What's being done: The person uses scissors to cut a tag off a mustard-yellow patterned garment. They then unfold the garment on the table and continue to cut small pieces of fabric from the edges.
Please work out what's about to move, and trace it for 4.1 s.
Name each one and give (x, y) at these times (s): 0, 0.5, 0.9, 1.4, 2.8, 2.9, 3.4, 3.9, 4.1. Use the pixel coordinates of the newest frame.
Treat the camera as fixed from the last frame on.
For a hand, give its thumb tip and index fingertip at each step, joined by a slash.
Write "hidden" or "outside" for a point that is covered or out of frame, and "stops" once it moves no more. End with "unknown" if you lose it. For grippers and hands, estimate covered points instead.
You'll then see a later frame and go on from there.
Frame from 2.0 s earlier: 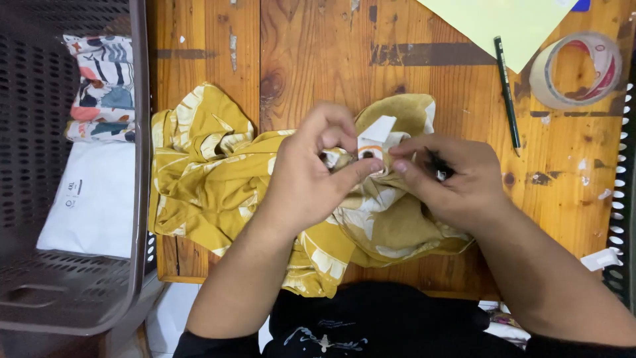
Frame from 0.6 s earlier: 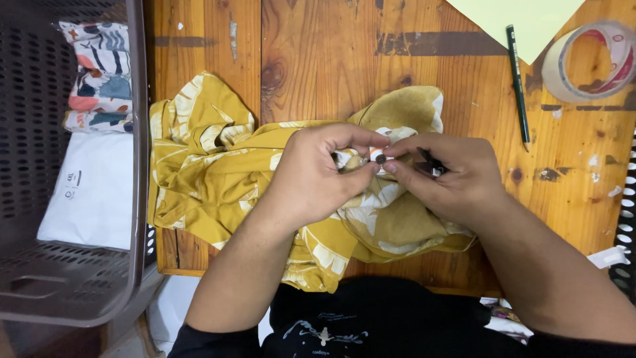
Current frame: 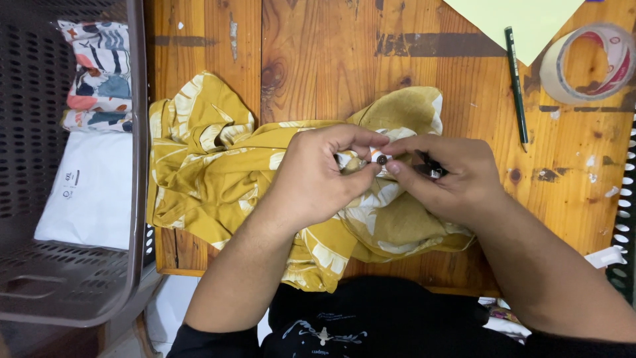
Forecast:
mustard-yellow patterned garment: (308, 181) (308, 180) (309, 180) (310, 180) (307, 179) (306, 179) (275, 214) (275, 195) (267, 201)
small black thread scissors: (431, 164) (431, 164) (426, 164) (414, 167) (425, 164) (436, 147) (458, 88) (443, 107) (443, 107)
left hand: (380, 165)/(386, 142) (376, 169)/(392, 147) (381, 167)/(387, 147) (385, 171)/(388, 157) (360, 189)/(378, 170) (360, 184)/(376, 164) (292, 141)/(279, 110) (295, 310)/(275, 299) (275, 281)/(278, 272)
right hand: (389, 166)/(386, 151) (390, 165)/(390, 159) (396, 168)/(396, 156) (398, 172)/(397, 161) (399, 185)/(395, 162) (415, 165)/(417, 133) (444, 97)/(465, 73) (412, 155)/(411, 165) (296, 284)/(301, 234)

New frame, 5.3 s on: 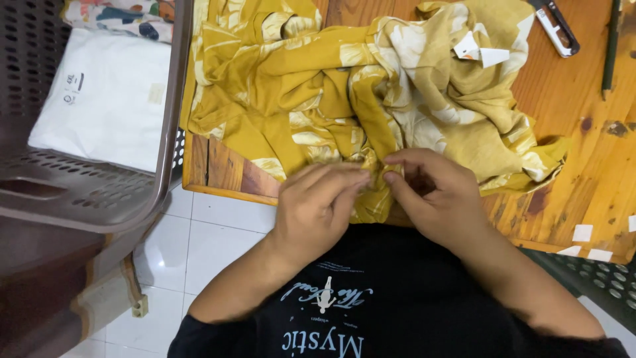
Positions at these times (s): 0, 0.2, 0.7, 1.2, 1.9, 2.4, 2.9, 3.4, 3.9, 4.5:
mustard-yellow patterned garment: (360, 101) (366, 101) (368, 101) (369, 99) (368, 101) (367, 102) (367, 100) (368, 101) (368, 98) (383, 103)
left hand: (361, 175)/(370, 175) (354, 168)/(360, 166) (366, 163)/(367, 165) (366, 166)/(369, 166) (365, 168)/(361, 140) (373, 169)/(379, 158) (359, 151)/(365, 141) (362, 142)/(373, 140) (377, 166)/(368, 152) (383, 166)/(381, 160)
right hand: (388, 172)/(387, 160) (389, 171)/(391, 155) (381, 166)/(380, 158) (372, 174)/(380, 158) (388, 154)/(381, 158) (397, 158)/(385, 159) (379, 167)/(390, 156) (391, 157)/(399, 155) (396, 162)/(408, 139) (589, 29)/outside

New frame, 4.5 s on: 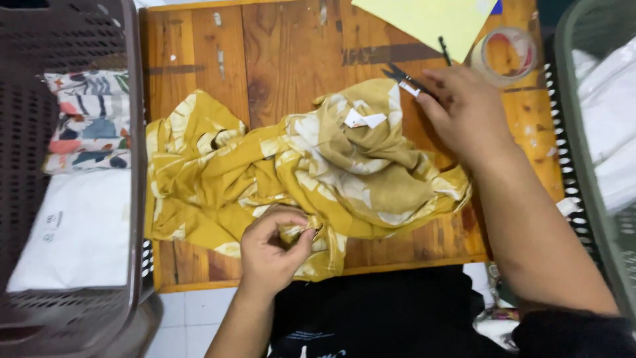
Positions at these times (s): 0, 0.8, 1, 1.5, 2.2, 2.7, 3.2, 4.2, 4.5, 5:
mustard-yellow patterned garment: (298, 181) (287, 185) (288, 185) (289, 185) (287, 186) (284, 188) (283, 187) (275, 186) stops
small black thread scissors: (411, 86) (347, 222) (337, 220) (335, 221) (331, 222) (330, 213) (331, 203) (333, 218) (333, 224) (330, 228)
left hand: (311, 228)/(306, 225) (299, 233)/(290, 229) (300, 231)/(293, 228) (310, 233)/(302, 230) (305, 228)/(294, 231) (298, 225)/(293, 216) (302, 225)/(292, 222) (285, 226)/(285, 233) (285, 233)/(293, 237) (290, 237)/(297, 240)
right hand: (424, 96)/(424, 76) (342, 227)/(332, 197) (315, 241)/(305, 208) (311, 224)/(311, 221) (315, 224)/(313, 221) (314, 210)/(313, 211) (316, 200)/(316, 200) (328, 228)/(320, 208) (329, 236)/(323, 215) (325, 243)/(320, 225)

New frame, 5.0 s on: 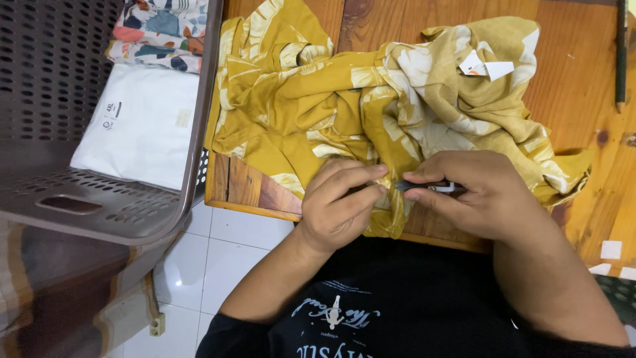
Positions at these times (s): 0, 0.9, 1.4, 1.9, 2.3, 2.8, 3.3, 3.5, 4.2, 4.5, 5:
small black thread scissors: (431, 186) (427, 186) (423, 185) (421, 186) (427, 184) (428, 182) (425, 184) (424, 183) (424, 175) (427, 176) (443, 176)
left hand: (378, 184)/(383, 189) (383, 189)/(387, 191) (384, 187)/(385, 191) (383, 187)/(386, 191) (382, 186)/(385, 192) (386, 189)/(388, 193) (388, 189)/(388, 195) (388, 190)/(389, 195) (391, 177)/(379, 164) (390, 178)/(386, 169) (390, 177)/(387, 166)
right hand: (406, 201)/(406, 179) (403, 197)/(404, 178) (398, 197)/(399, 179) (398, 196)/(397, 179) (405, 194)/(406, 175) (405, 193)/(406, 175) (402, 195)/(404, 176) (402, 194)/(403, 176) (401, 186)/(407, 164) (403, 187)/(410, 159) (395, 185)/(397, 163)

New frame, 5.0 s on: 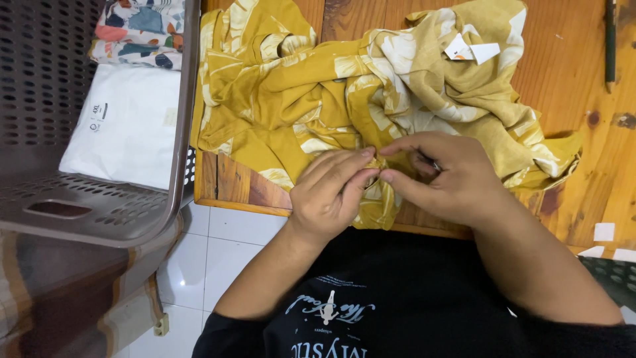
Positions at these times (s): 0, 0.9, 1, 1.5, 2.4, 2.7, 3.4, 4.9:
small black thread scissors: (429, 164) (435, 160) (432, 160) (428, 150) (423, 164) (422, 161) (414, 161) (406, 166)
left hand: (375, 168)/(371, 156) (375, 162)/(377, 155) (374, 164)/(378, 157) (380, 165)/(378, 158) (382, 168)/(381, 164) (387, 166)/(383, 162) (370, 161)/(371, 159) (372, 163)/(374, 161)
right hand: (382, 176)/(384, 153) (394, 161)/(390, 141) (388, 162)/(383, 149) (396, 143)/(393, 146) (386, 160)/(385, 156) (394, 156)/(392, 155) (395, 160)/(393, 150) (386, 162)/(384, 160)

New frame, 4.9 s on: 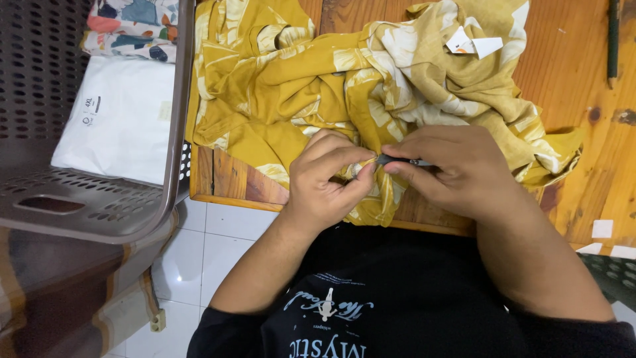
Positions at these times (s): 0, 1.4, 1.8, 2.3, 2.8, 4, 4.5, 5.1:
small black thread scissors: (407, 161) (426, 156) (440, 147) (421, 153) (421, 152) (408, 135) (402, 162) (395, 167)
left hand: (372, 158)/(375, 156) (382, 162)/(372, 148) (369, 160)/(371, 148) (370, 162)/(367, 145) (371, 168)/(367, 154) (366, 155)/(368, 151) stops
right hand: (387, 158)/(385, 155) (381, 166)/(384, 153) (396, 149)/(396, 141) (376, 166)/(384, 155) (385, 162)/(385, 155) (409, 148)/(394, 116) (388, 166)/(386, 146) (385, 172)/(383, 158)

